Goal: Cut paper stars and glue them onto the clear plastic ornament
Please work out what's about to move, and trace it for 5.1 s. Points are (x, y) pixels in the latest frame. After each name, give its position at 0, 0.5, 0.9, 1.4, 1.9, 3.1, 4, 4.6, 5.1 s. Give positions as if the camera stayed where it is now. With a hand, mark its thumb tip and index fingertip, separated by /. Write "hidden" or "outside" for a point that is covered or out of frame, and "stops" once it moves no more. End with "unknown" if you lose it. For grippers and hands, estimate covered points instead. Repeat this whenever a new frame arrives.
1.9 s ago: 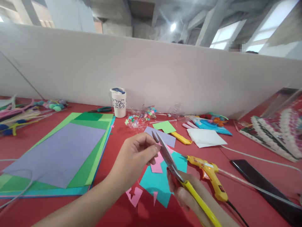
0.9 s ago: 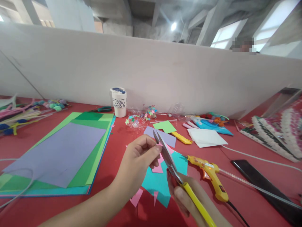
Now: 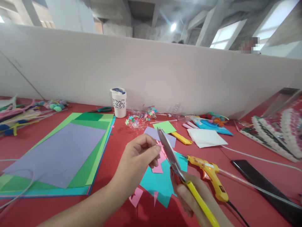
yellow-handled scissors: (180, 175) (198, 163) (198, 162) (194, 162) (184, 177) (165, 172) (149, 180) (148, 180) (168, 156)
small pink paper star: (159, 147) (176, 174) (176, 174) (175, 174) (172, 171) (134, 155) (125, 155) (120, 151) (129, 148)
left hand: (161, 147)/(157, 154) (182, 177)/(174, 180) (180, 175)/(173, 177) (179, 174)/(173, 177) (178, 170)/(175, 175) (136, 157)/(133, 160) (125, 154)/(122, 160) (120, 151)/(118, 156) (130, 145)/(129, 141)
right hand: (174, 180)/(180, 195) (179, 171)/(183, 182) (178, 170)/(188, 185) (177, 170)/(182, 181) (176, 177)/(181, 179) (170, 175)/(169, 171) (162, 194)/(157, 185) (165, 192)/(159, 183) (175, 166)/(174, 159)

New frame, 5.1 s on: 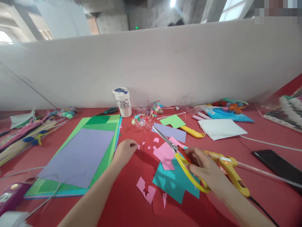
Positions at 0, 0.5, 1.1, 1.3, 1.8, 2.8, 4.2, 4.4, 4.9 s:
yellow-handled scissors: (178, 154) (190, 152) (191, 152) (187, 153) (192, 153) (192, 168) (189, 177) (190, 177) (170, 173)
pink paper rectangle: (165, 156) (165, 156) (168, 158) (168, 159) (169, 159) (158, 131) (162, 139) (163, 139) (153, 133)
left hand: (139, 144)/(137, 141) (140, 145)/(139, 151) (164, 167)/(170, 157) (166, 171)/(171, 154) (179, 168)/(176, 168) (162, 137)/(162, 140) (162, 146)/(164, 151) (165, 147)/(166, 153) (152, 138)/(151, 146)
right hand: (187, 164)/(185, 156) (182, 161)/(192, 163) (181, 157)/(189, 159) (178, 162)/(185, 158) (179, 165)/(186, 158) (182, 177)/(183, 176) (174, 189)/(174, 183) (179, 187)/(177, 183) (179, 183)/(174, 169)

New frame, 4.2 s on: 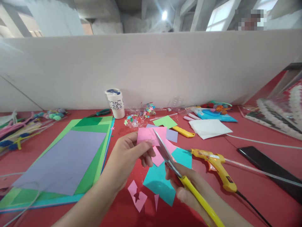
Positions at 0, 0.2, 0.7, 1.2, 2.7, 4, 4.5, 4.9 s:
yellow-handled scissors: (180, 175) (181, 174) (162, 173) (182, 169) (181, 178) (182, 178) (180, 179) (179, 180)
pink paper rectangle: (152, 136) (152, 137) (144, 133) (144, 134) (148, 138) (147, 138) (145, 137) (141, 141)
left hand: (152, 142)/(153, 148) (155, 144)/(155, 149) (143, 136)/(142, 144) (148, 138)/(147, 144) (156, 142)/(160, 147) (156, 144)/(158, 147) (149, 142)/(152, 145) (145, 144)/(145, 151)
right hand: (165, 188)/(166, 182) (170, 185)/(168, 182) (171, 182)/(166, 169) (174, 178)/(173, 179) (171, 186)/(179, 194) (174, 187)/(180, 191) unknown

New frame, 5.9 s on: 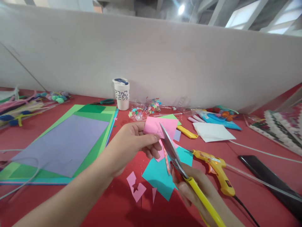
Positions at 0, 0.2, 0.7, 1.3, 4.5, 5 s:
left hand: (162, 137)/(162, 142) (163, 137)/(165, 143) (160, 137)/(159, 141) (164, 135)/(162, 141) (159, 129)/(160, 135) (164, 136)/(166, 139)

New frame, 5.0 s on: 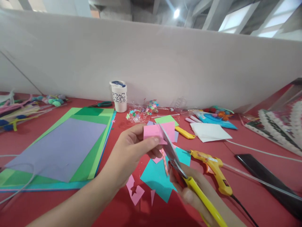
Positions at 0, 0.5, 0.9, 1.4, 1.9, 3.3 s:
pink paper rectangle: (159, 133) (158, 131) (160, 135) (161, 140) (165, 143) (164, 144)
left hand: (161, 138)/(162, 141) (161, 136)/(161, 140) (160, 136)/(160, 141) (163, 140)/(162, 149) (166, 144)/(166, 153) (167, 142)/(168, 149)
right hand: (177, 190)/(172, 186) (181, 184)/(175, 185) (180, 185)/(174, 185) (192, 193)/(171, 184) (186, 188)/(176, 194) (183, 185)/(168, 184)

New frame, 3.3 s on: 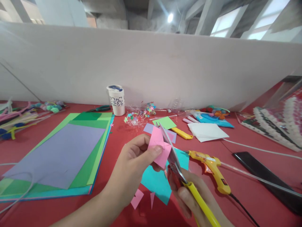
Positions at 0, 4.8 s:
pink paper rectangle: (159, 146) (147, 132)
left hand: (162, 145)/(163, 151) (147, 132)/(146, 141)

